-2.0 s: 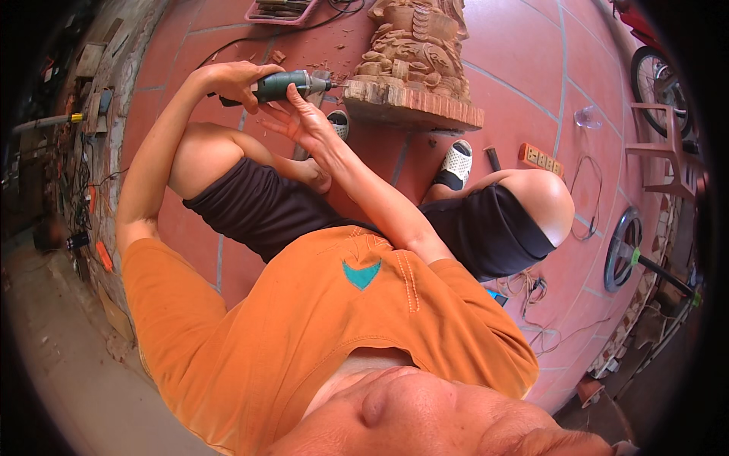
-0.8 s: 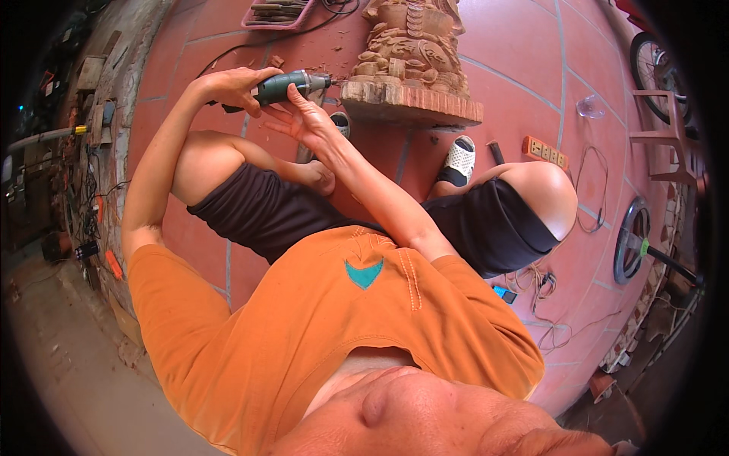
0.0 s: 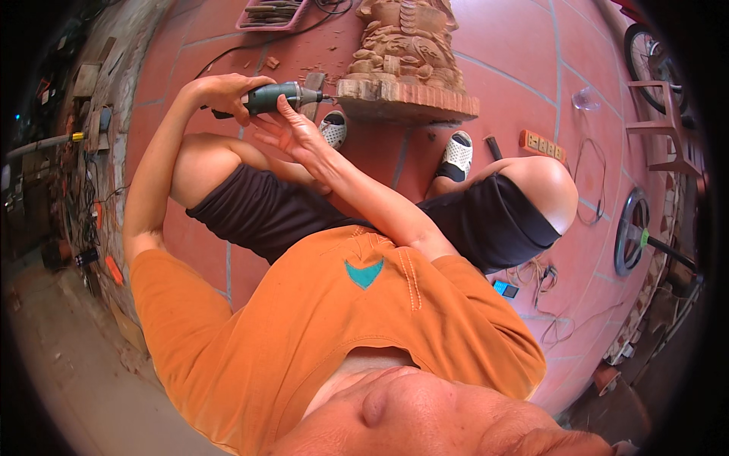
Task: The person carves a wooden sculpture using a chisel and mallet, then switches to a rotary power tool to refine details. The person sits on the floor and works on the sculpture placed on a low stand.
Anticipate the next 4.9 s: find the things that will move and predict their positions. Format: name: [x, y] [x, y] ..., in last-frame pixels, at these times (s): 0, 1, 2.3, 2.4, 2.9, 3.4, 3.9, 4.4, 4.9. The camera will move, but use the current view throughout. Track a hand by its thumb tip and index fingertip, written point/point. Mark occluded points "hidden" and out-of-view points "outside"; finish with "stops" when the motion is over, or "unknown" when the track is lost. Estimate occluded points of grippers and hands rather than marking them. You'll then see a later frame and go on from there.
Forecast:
green rotary power tool: [273, 97] [281, 92] [283, 90] [282, 90] [283, 86] [283, 84] [284, 83] [283, 87] [283, 90]
left hand: [239, 123]/[275, 86] [246, 118]/[283, 81] [247, 117]/[283, 78] [247, 116]/[282, 77] [249, 112]/[282, 72] [251, 112]/[284, 72] [251, 112]/[283, 70] [250, 115]/[284, 74] [251, 118]/[284, 78]
right hand: [282, 96]/[263, 97] [288, 92]/[269, 92] [291, 90]/[273, 88] [290, 90]/[273, 87] [291, 86]/[274, 83] [292, 84]/[277, 80] [293, 82]/[276, 79] [292, 86]/[274, 83] [291, 91]/[274, 88]

